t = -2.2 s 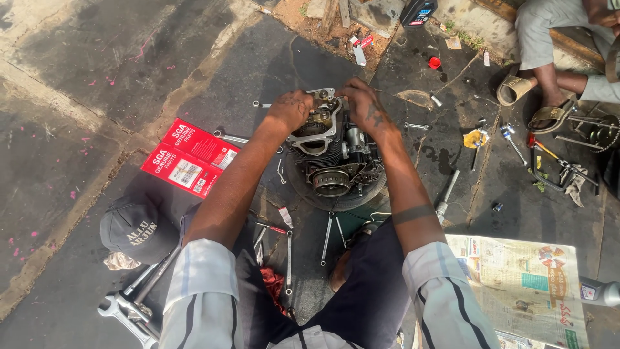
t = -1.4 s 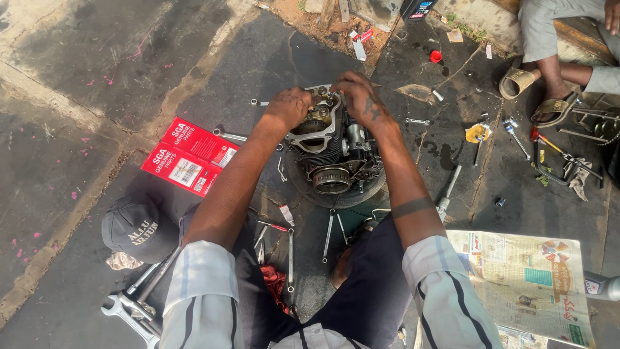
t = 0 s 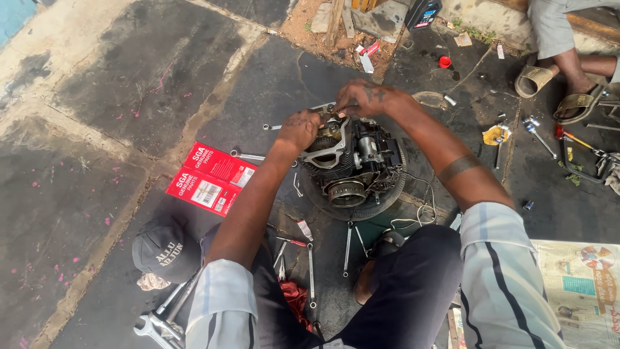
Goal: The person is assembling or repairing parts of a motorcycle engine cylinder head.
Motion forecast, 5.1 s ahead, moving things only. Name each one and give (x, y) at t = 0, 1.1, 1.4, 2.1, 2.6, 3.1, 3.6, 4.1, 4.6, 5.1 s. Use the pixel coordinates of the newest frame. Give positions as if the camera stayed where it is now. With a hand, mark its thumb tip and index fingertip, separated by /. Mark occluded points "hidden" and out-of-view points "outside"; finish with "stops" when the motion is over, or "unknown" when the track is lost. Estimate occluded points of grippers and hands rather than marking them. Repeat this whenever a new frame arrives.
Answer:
silver double-ended ring spanner: (297, 116) (300, 116) (300, 116) (324, 121) stops
left hand: (316, 121)/(317, 124) (320, 122)/(322, 124) (321, 123)/(324, 123) (325, 149)/(306, 114) (314, 165)/(311, 118) (309, 160)/(312, 121) stops
right hand: (345, 117)/(334, 112) (340, 116)/(345, 106) (340, 115)/(344, 105) (331, 110)/(336, 106) (328, 105)/(331, 100) (335, 105)/(339, 93) (336, 112)/(343, 101) (337, 111)/(345, 100) (336, 111)/(347, 105) (334, 113)/(353, 115)

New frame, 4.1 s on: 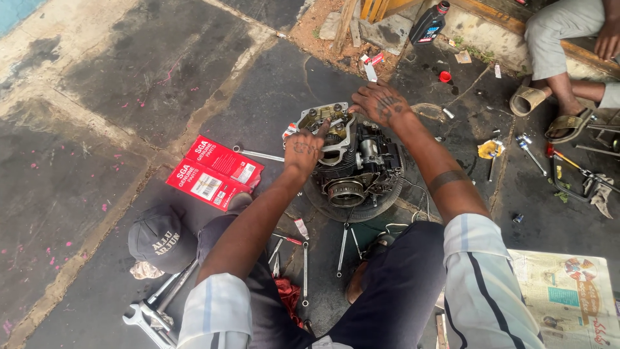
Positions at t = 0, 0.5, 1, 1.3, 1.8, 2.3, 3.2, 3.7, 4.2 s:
silver double-ended ring spanner: (338, 121) (340, 121) (340, 120) (339, 121) (327, 119) (325, 121) (298, 119) (302, 125) (301, 126)
motorcycle engine with open cylinder head: (350, 159) (350, 157) (349, 158) (349, 160) (345, 157) (342, 164) (339, 168) stops
left hand: (319, 154)/(327, 119) (319, 153)/(327, 118) (321, 154)/(327, 118) (330, 157)/(327, 119) (312, 104)/(302, 101) (313, 106)/(299, 103) (328, 106)/(328, 105) (328, 118)/(325, 107) (329, 119)/(326, 107)
right hand: (350, 110)/(357, 102) (349, 110)/(358, 105) (346, 112)/(363, 115) (343, 113)/(355, 110) (342, 119)/(349, 111) (341, 124)/(346, 110) (376, 97)/(371, 111) (365, 100)/(365, 115) (365, 101)/(367, 119)

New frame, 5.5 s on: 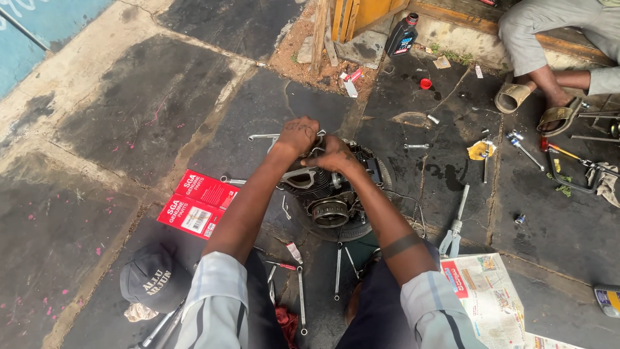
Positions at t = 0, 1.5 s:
right hand: (303, 167)/(315, 149) (309, 155)/(314, 143)

